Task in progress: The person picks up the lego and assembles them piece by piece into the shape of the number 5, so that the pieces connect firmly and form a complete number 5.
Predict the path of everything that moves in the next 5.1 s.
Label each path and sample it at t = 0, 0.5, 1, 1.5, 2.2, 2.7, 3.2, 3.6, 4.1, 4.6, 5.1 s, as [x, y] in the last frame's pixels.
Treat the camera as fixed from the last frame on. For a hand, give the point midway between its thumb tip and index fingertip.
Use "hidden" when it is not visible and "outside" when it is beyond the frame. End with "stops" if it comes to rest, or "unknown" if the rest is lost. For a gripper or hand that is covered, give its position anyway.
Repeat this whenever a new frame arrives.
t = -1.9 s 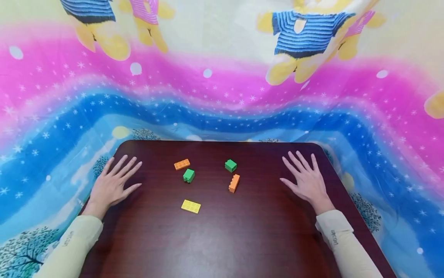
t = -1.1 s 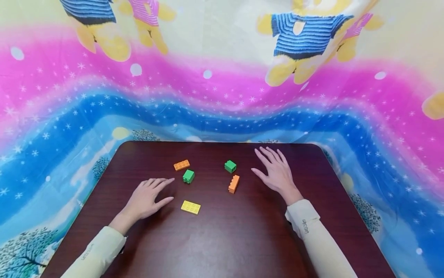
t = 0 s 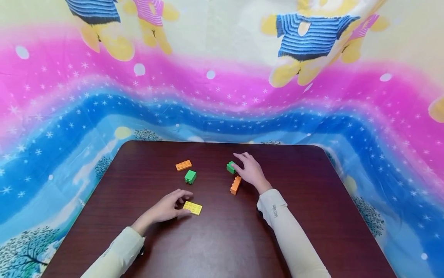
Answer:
yellow flat lego plate: [193, 208] [192, 208] [193, 208] [193, 208] [206, 205] [217, 209] stops
green square lego brick: [231, 168] [231, 168] [231, 168] [232, 167] [231, 167] [231, 167] [231, 167] [231, 168] [232, 167] [229, 166] [226, 175]
left hand: [193, 205] [193, 208] [192, 209] [192, 209] [206, 207] [216, 211] [214, 213] stops
right hand: [235, 160] [232, 163] [232, 165] [232, 165] [232, 165] [232, 165] [232, 165] [232, 165] [234, 163] [233, 163] [230, 175]

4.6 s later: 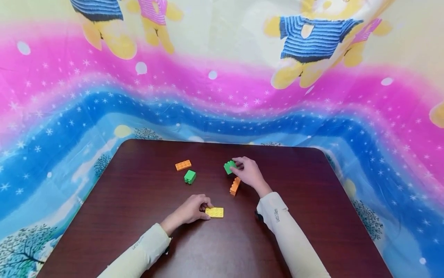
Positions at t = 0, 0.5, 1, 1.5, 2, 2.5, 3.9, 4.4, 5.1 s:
green square lego brick: [230, 167] [226, 176] [224, 188] [224, 198] [222, 206] [221, 208] stops
right hand: [233, 164] [230, 175] [228, 187] [226, 200] [224, 208] [222, 211] stops

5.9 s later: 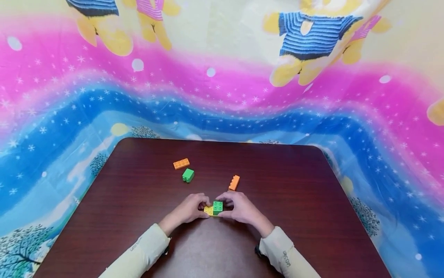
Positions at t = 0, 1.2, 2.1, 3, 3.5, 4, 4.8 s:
right hand: [219, 209] [238, 173] [236, 180] [238, 182] stops

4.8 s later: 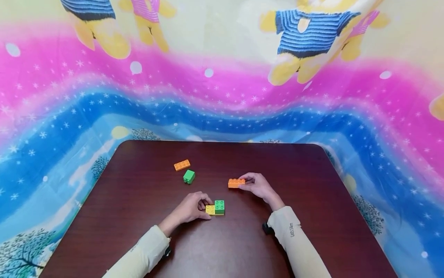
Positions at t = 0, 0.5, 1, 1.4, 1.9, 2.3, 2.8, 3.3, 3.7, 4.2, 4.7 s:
thick orange lego brick: [237, 183] [236, 183] [235, 183] [233, 183] [228, 186] [225, 189] [222, 194] [219, 199] [216, 203] stops
right hand: [241, 184] [241, 184] [240, 184] [237, 185] [234, 188] [229, 191] [226, 196] [224, 201] [221, 205] stops

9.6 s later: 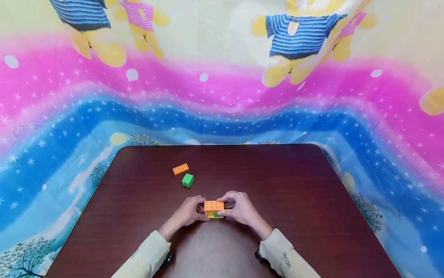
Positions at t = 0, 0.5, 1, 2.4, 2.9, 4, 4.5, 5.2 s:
left hand: [210, 216] [211, 216] [210, 213] [191, 180] stops

